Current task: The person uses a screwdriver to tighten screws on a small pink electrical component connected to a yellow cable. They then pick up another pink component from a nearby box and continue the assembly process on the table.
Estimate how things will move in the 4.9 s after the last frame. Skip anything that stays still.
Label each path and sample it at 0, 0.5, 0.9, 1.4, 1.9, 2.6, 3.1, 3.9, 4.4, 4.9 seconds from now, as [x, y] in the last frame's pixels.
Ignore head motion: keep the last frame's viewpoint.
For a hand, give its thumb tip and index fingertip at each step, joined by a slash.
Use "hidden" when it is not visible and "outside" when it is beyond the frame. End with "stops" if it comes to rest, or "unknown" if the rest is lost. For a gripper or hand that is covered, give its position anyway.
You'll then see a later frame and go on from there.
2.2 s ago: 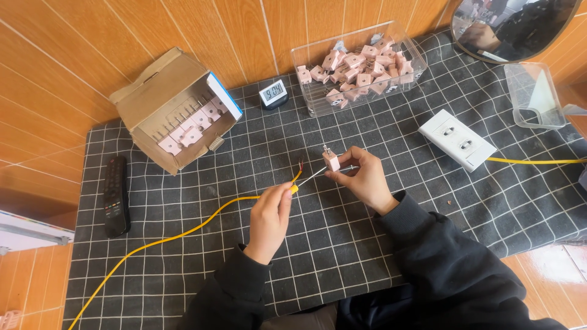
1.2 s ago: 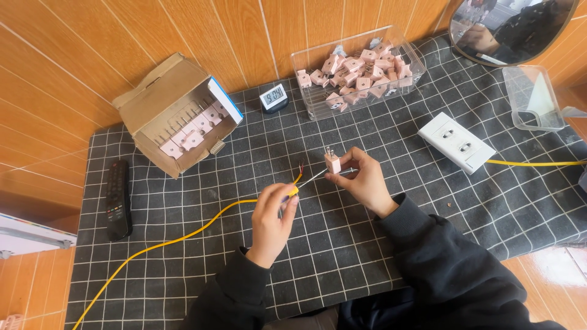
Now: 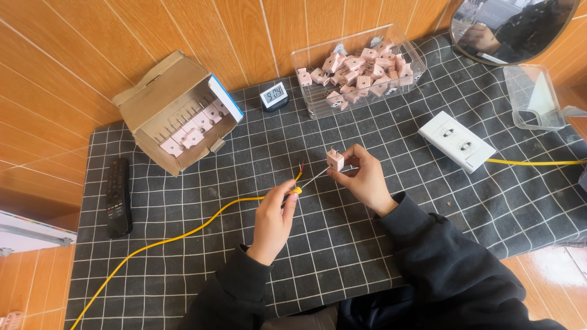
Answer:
yellow and blue screwdriver: [299, 190] [299, 194] [297, 185] [308, 195] [310, 184] stops
small pink plug: [335, 160] [332, 161] [345, 151] [339, 156] [334, 165] [334, 162] [332, 161] [325, 159] [314, 193] [315, 183]
open cardboard box: [178, 113] [178, 113] [178, 113] [178, 113] [178, 113] [188, 109] [197, 101] stops
left hand: [294, 195]/[295, 183] [297, 198]/[288, 179] [295, 194]/[289, 177] [298, 193]/[297, 181] [181, 111]/[196, 106] [206, 87]/[237, 80] [221, 85]/[238, 82] [253, 92]/[262, 83] [311, 204]/[317, 179] [316, 193]/[311, 176]
right hand: [328, 172]/[342, 161] [326, 174]/[339, 163] [336, 163]/[350, 154] [329, 166]/[339, 156] [325, 177]/[336, 165] [328, 175]/[338, 164] [325, 173]/[336, 161] [320, 171]/[327, 160] [314, 199]/[305, 188] [317, 186]/[315, 173]

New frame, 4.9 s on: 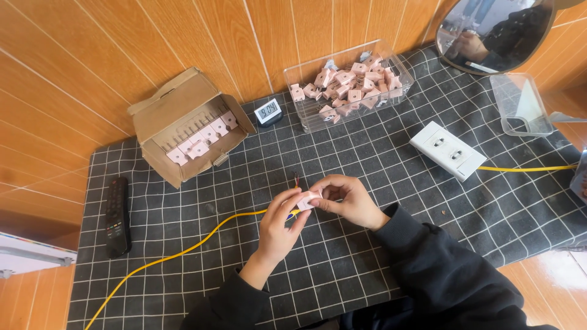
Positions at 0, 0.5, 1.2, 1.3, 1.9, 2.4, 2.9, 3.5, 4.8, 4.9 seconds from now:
small pink plug: [308, 201] [313, 201] [304, 201] [304, 202] [303, 194] [307, 188] [311, 202] [311, 198] [257, 161] [225, 123]
left hand: [310, 210]/[304, 194] [308, 211]/[303, 191] [300, 209]/[293, 195] [300, 210]/[293, 197] [305, 208]/[298, 203] [304, 209]/[308, 199] [302, 209]/[304, 190] [303, 209]/[299, 192] [247, 167]/[247, 158] [216, 131]/[216, 122]
right hand: [310, 203]/[309, 190] [310, 214]/[307, 193] [311, 204]/[312, 195] [310, 205]/[312, 198] [310, 203]/[302, 189] [309, 198]/[298, 185] [311, 196]/[306, 207] [309, 212]/[304, 186] [309, 208]/[304, 177] [309, 205]/[305, 178]

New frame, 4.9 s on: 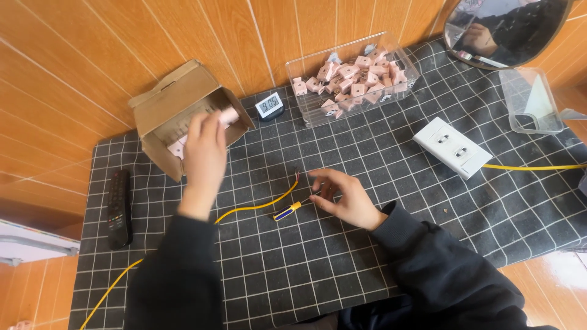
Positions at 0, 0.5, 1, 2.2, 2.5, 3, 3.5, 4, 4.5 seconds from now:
yellow and blue screwdriver: [297, 204] [297, 204] [297, 204] [297, 204] [297, 204] [297, 204] [297, 204] [289, 191] [279, 173]
small pink plug: [227, 116] [224, 102] [221, 92] stops
small pink plug: [329, 107] [329, 107] [329, 107] [340, 93] [343, 89] [304, 192] [323, 176] [328, 167] [339, 171]
yellow cable with stripped end: [218, 221] [218, 221] [218, 221] [218, 221] [218, 221] [218, 221] [194, 239] [189, 212] [189, 212]
left hand: [219, 123]/[218, 114] [219, 104]/[220, 103] [220, 111]/[222, 105] [364, 97]/[338, 107] [360, 82]/[331, 92] [317, 218]/[313, 197] [254, 217]/[265, 195] [278, 204]/[285, 185] [266, 183]/[270, 174]
right hand: [312, 200]/[308, 173] [312, 199]/[308, 186] [312, 195]/[309, 190] [312, 201]/[316, 197] [311, 195]/[310, 191] [309, 183]/[293, 185] [326, 165]/[313, 166] [337, 164]/[320, 147] [339, 170]/[330, 158]

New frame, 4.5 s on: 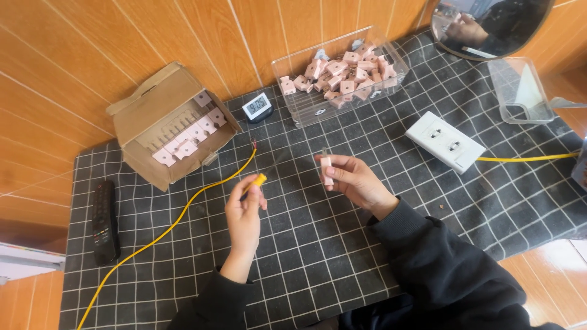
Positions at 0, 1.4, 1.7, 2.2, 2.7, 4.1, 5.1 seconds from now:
yellow and blue screwdriver: [262, 178] [274, 194] [276, 196] [278, 193] [271, 191] stops
small pink plug: [327, 171] [320, 164] [320, 164] [315, 162] stops
left hand: [253, 187]/[257, 177] [275, 200]/[274, 191] [276, 201]/[278, 193] [270, 194]/[278, 190] [254, 186]/[269, 188] [273, 191]/[271, 177] [264, 188]/[270, 182]
right hand: [327, 170]/[317, 158] [331, 159]/[321, 161] [330, 162]/[321, 160] [316, 173]/[320, 159] stops

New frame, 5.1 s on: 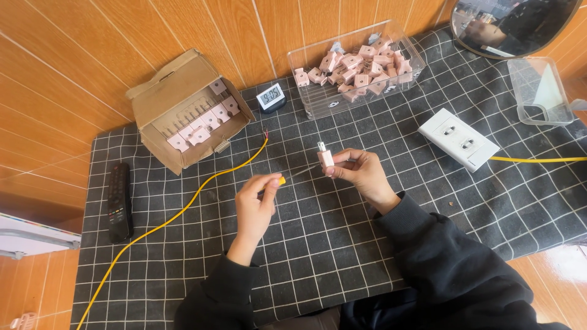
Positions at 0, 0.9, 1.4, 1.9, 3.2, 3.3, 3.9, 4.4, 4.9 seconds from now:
left hand: [274, 180]/[280, 174] [275, 182]/[285, 182] [278, 182]/[280, 178] [273, 187]/[273, 186] [275, 179]/[278, 173] [269, 178]/[279, 184] [282, 185]/[281, 170] [275, 180]/[281, 181] [271, 178]/[278, 182]
right hand: [323, 171]/[328, 161] [326, 165]/[329, 157] [323, 170]/[326, 160] [329, 160]/[323, 155] [325, 165]/[327, 155] [324, 167]/[325, 157] [326, 170]/[332, 148] [323, 176]/[325, 151] [329, 172]/[336, 147]

